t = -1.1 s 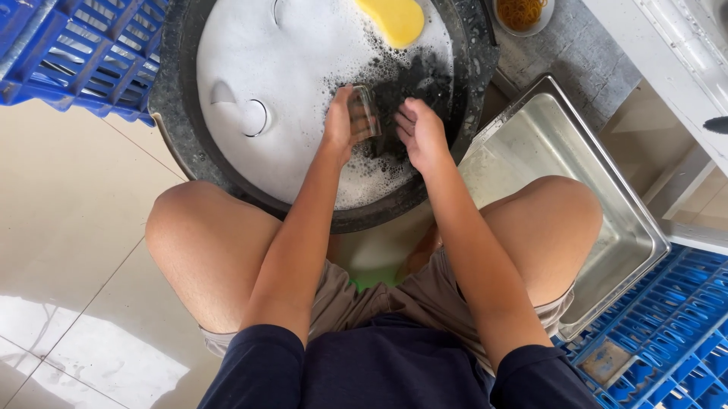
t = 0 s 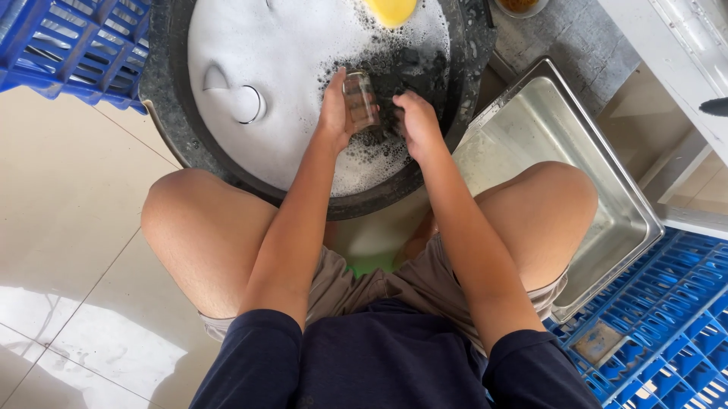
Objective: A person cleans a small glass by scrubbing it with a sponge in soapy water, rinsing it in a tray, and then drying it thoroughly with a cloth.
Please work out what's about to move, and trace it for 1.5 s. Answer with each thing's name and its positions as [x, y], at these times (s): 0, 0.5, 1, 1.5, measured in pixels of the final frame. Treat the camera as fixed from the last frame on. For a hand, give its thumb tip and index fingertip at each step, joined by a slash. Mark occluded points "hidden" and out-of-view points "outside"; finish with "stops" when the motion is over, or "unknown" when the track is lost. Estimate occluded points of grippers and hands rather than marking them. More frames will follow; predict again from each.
left hand: [341, 68]/[369, 85] [356, 63]/[362, 78] [331, 62]/[329, 79] [344, 61]/[322, 86]
right hand: [393, 99]/[407, 93] [398, 105]/[412, 95] [404, 99]/[412, 85] [382, 102]/[384, 74]

